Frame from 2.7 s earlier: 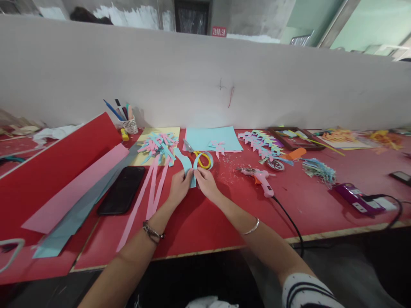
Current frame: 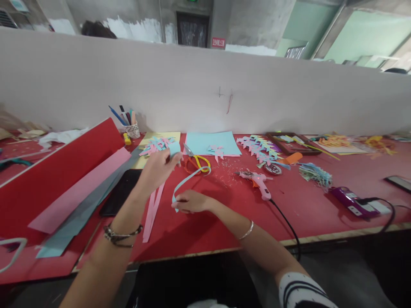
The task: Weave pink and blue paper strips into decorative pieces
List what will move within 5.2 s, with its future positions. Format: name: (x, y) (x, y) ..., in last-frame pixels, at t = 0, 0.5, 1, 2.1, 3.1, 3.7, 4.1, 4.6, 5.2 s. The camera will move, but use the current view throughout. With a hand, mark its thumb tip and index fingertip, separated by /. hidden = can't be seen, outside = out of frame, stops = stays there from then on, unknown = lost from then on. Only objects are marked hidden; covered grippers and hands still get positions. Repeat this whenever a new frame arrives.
wide light blue paper strip: (174, 149) (162, 131) (159, 131) (214, 198) (229, 220) (194, 226) (193, 226) (192, 226) (195, 224)
thin curled light blue paper strip: (184, 181) (163, 190) (162, 183) (149, 185) stops
left hand: (181, 153)/(177, 164) (169, 138)/(165, 148) (166, 142)/(163, 153) (179, 200)/(192, 193) (185, 227)/(185, 230) (185, 227)/(182, 232) (184, 226)/(180, 232) (179, 224)/(176, 231) (187, 237)/(191, 230)
right hand: (171, 206)/(185, 213) (161, 211)/(171, 212) (174, 184)/(163, 177) (226, 195)/(221, 201) (197, 227)/(199, 230) (197, 221)/(200, 227) stops

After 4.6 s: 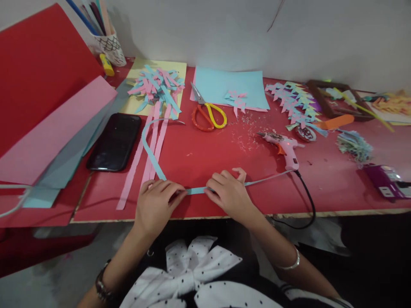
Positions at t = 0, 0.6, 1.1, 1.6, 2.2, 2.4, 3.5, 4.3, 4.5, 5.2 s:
wide light blue paper strip: (200, 190) (204, 188) (202, 189) (219, 187) (213, 190) (216, 190) (206, 189) (200, 190) (201, 189) (210, 188)
left hand: (185, 188)/(182, 193) (195, 203)/(199, 193) (202, 217)/(201, 194) (200, 216)/(199, 193) (203, 191)/(202, 193) (206, 193)/(202, 192) (199, 188)/(191, 190) (194, 192)/(187, 191) (189, 190)/(185, 191) (182, 188)/(182, 187)
right hand: (206, 185)/(210, 191) (205, 185)/(209, 189) (206, 184)/(208, 188) (227, 184)/(230, 189) (222, 190)/(222, 191) (225, 189)/(225, 191) (212, 185)/(214, 189) (206, 185)/(210, 189) (209, 185)/(213, 190) (237, 182)/(238, 188)

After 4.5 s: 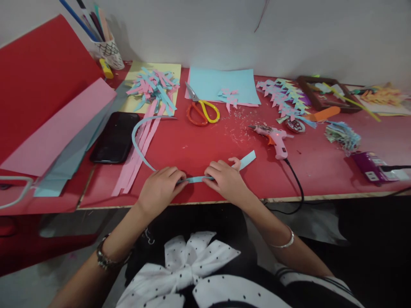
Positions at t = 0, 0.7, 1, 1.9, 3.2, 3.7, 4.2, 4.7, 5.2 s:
wide light blue paper strip: (196, 179) (205, 178) (210, 178) (216, 177) (214, 166) (209, 167) (210, 163) (209, 158) (217, 169)
left hand: (185, 180)/(182, 181) (179, 179)/(179, 178) (179, 178)/(179, 178) (179, 179)/(181, 178) (192, 168)/(186, 180) (202, 167)/(196, 174) (180, 159)/(175, 167) (165, 146)/(169, 146) (215, 170)/(203, 187)
right hand: (204, 175)/(208, 179) (230, 171)/(232, 177) (242, 169)/(243, 176) (266, 173)/(258, 165) (256, 161)/(257, 167) (210, 171)/(216, 176) (232, 163)/(240, 174) (241, 165)/(244, 173) (228, 168)/(228, 176)

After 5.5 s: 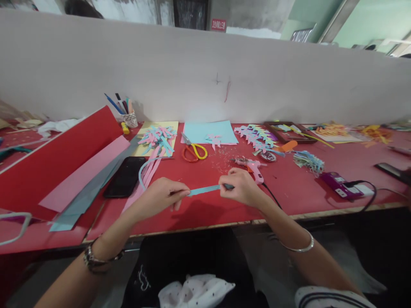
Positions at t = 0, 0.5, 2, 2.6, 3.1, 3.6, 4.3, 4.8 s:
wide light blue paper strip: (205, 190) (206, 184) (205, 189) (204, 190) (201, 189) (196, 197) (193, 171) (203, 181)
left hand: (189, 192)/(177, 207) (180, 191)/(169, 205) (198, 192)/(193, 194) (185, 194)/(183, 206) (186, 194)/(177, 208) (187, 193)/(186, 202) (181, 177)/(191, 173) (194, 156)/(186, 168)
right hand: (227, 186)/(227, 193) (233, 170)/(229, 171) (216, 186)/(216, 194) (229, 183)/(228, 191) (220, 184)/(217, 179) (198, 197)/(205, 203) (211, 183)/(212, 194) (196, 162)/(201, 159)

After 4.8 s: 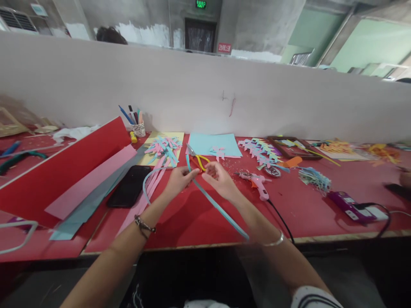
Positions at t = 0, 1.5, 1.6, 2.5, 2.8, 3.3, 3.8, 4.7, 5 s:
wide light blue paper strip: (207, 195) (192, 222) (192, 222) (198, 220) (197, 216) (194, 213) (197, 210) (198, 204) (197, 201)
left hand: (198, 169)/(190, 180) (192, 167)/(188, 177) (191, 167)/(186, 177) (191, 164)/(186, 178) (197, 167)/(194, 178) (193, 166)/(187, 179) (196, 169)/(195, 178) stops
right hand: (201, 175)/(205, 172) (192, 170)/(196, 177) (192, 170)/(196, 177) (193, 172)/(198, 178) (197, 167)/(200, 176) (193, 171)/(198, 179) (194, 169)/(198, 177) stops

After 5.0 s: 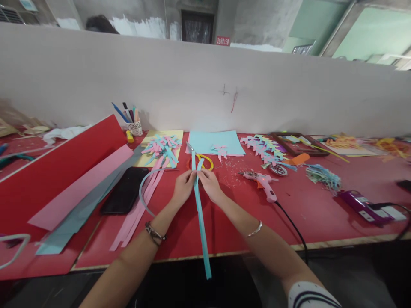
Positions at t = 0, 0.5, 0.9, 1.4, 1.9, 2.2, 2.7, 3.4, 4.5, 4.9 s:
wide light blue paper strip: (199, 205) (199, 202) (199, 197) (199, 191) (196, 187) (198, 185) (199, 184) (197, 184) (196, 182) (194, 182)

